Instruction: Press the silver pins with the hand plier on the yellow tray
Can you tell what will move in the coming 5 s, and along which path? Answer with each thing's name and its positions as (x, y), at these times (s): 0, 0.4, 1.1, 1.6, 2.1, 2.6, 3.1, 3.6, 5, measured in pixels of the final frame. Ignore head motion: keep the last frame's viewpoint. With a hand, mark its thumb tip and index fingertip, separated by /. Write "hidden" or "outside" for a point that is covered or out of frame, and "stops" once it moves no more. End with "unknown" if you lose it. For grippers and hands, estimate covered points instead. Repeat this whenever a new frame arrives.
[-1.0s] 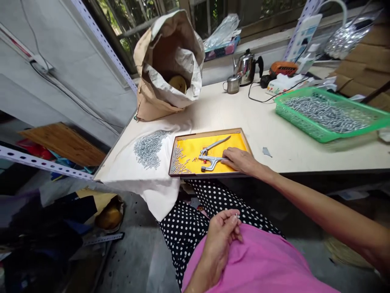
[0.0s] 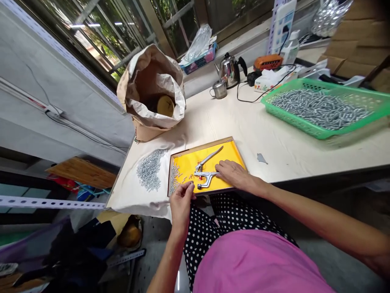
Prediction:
silver hand plier: (206, 173) (205, 173) (205, 172) (205, 172) (205, 172) (211, 167) (214, 168) (204, 174) (203, 176)
small silver pin: (191, 183) (195, 178) (199, 180) (199, 181) (200, 182) hidden hidden hidden hidden
left hand: (195, 183)/(192, 183) (197, 177)/(197, 180) (204, 178)/(197, 187) (202, 179)/(196, 187) (199, 178)/(197, 187) (214, 174)/(214, 160) (214, 172)/(213, 166) (202, 182)/(197, 189) (139, 177)/(139, 179)
right hand: (217, 175)/(218, 172) (216, 175)/(217, 173) (216, 175)/(217, 173) (215, 177)/(212, 166) (214, 176)/(212, 161) (219, 175)/(217, 160) (219, 174)/(219, 165) (217, 174)/(219, 173) (213, 174)/(218, 176)

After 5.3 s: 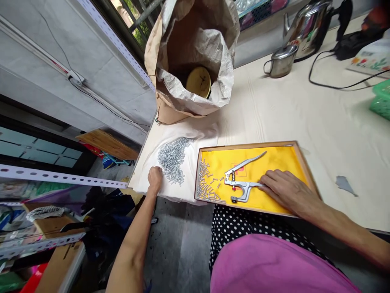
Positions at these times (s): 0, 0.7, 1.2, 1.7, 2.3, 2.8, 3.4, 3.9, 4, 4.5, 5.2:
small silver pin: hidden (236, 187) (236, 192) (237, 193) (238, 195) (239, 194) (236, 188) (236, 190) (236, 191) (236, 193) (236, 195)
left hand: (161, 170)/(162, 172) (239, 187)/(232, 191) (240, 190)/(234, 195) (241, 192)/(234, 195) (241, 194)/(235, 199) (245, 194)/(235, 199) (236, 190)/(236, 193) (241, 196)/(240, 198) (237, 192)/(235, 195) (237, 191)/(233, 196) (237, 194)/(231, 201)
right hand: (260, 186)/(264, 188) (260, 184)/(264, 185) (261, 183)/(263, 184) (261, 184)/(264, 185) (249, 162)/(249, 164) (250, 161)/(251, 164) (259, 161)/(258, 162) (259, 160)/(259, 162) (258, 176)/(259, 175) (267, 186)/(266, 189) (269, 185)/(265, 188)

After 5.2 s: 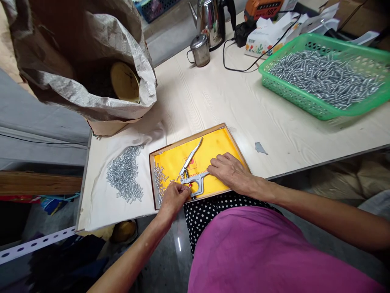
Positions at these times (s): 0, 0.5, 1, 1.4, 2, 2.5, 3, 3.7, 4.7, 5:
silver hand plier: (195, 176) (196, 175) (196, 177) (196, 176) (197, 177) (196, 176) (198, 175) (206, 166) (194, 179) (194, 179)
left hand: (191, 190)/(188, 199) (193, 189)/(190, 196) (190, 189)/(189, 198) (189, 189)/(190, 195) (191, 189)/(191, 195) (191, 189)/(191, 195) (192, 185)/(189, 186) (208, 168)/(207, 163) (143, 180)/(146, 177) (133, 179)/(135, 179)
right hand: (213, 171)/(212, 174) (200, 158)/(195, 159) (195, 152)/(195, 154) (198, 155)/(200, 153) (203, 147)/(203, 149) (213, 177)/(199, 154) (214, 176)/(212, 161) (210, 164)/(213, 164) (214, 181)/(210, 175) (214, 184)/(209, 176)

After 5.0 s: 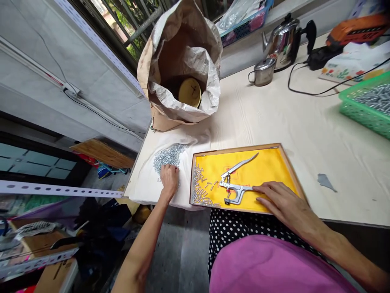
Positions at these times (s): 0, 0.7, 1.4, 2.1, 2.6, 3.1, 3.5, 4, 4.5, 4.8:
silver hand plier: (235, 186) (235, 183) (253, 176) (243, 182) (244, 182) (244, 182) (243, 182) (251, 178) (251, 177) (241, 173)
small silver pin: hidden (177, 164) (234, 191) (237, 194) (236, 192) (237, 193) (236, 194) hidden hidden hidden
left hand: (175, 168)/(176, 169) (178, 166)/(179, 167) (231, 191)/(228, 192) (243, 192)/(235, 196) (240, 194)/(233, 198) (243, 195)/(235, 196) (238, 194)/(233, 198) (256, 188)/(253, 169) (253, 187)/(252, 178) (257, 193)/(255, 196)
right hand: (258, 198)/(252, 188) (254, 194)/(248, 188) (268, 180)/(268, 183) (260, 184)/(259, 187) (262, 185)/(260, 189) (259, 188)/(252, 164) (260, 186)/(257, 168) (260, 188)/(261, 173) (259, 187)/(260, 175) (258, 161)/(261, 163)

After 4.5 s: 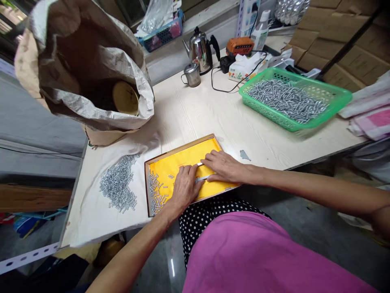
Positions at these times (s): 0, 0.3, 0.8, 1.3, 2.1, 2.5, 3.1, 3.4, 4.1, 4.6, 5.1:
silver hand plier: (199, 172) (190, 171) (190, 184) (189, 184) (186, 184) (186, 175) (190, 183) (190, 182) stops
left hand: (203, 180)/(201, 172) (206, 184)/(206, 187) (128, 178)/(131, 179) (129, 178)/(132, 180) (129, 173)/(127, 178) (131, 173)/(132, 175) (175, 190)/(176, 193) (184, 192)/(186, 192) (182, 190)/(183, 193) (190, 187)/(186, 195) (190, 188)/(187, 195)
right hand: (206, 178)/(206, 167) (203, 156)/(205, 156) (209, 187)/(208, 185) (207, 186)/(208, 185) (200, 179)/(198, 177) (158, 185)/(152, 171) (206, 178)/(209, 180) (205, 173)/(208, 175) stops

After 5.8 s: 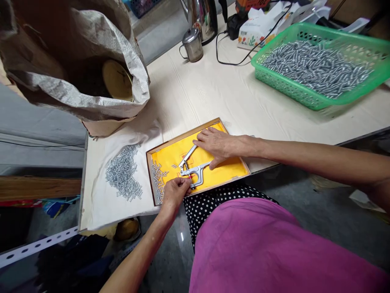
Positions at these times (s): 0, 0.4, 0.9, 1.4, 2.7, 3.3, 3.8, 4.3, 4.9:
silver hand plier: (194, 169) (198, 163) (204, 163) (193, 162) (194, 170) (193, 170) (195, 169) (193, 170) (191, 172)
left hand: (193, 179)/(191, 185) (202, 172)/(196, 159) (206, 165)/(205, 161) (209, 175)/(210, 173) (173, 184)/(173, 185) (133, 172)/(134, 176) (131, 174)/(134, 175) (133, 171)/(137, 171) (126, 177)/(129, 177)
right hand: (207, 167)/(197, 147) (208, 166)/(205, 155) (209, 161)/(211, 162) (205, 145)/(208, 146) (208, 171)/(213, 172) stops

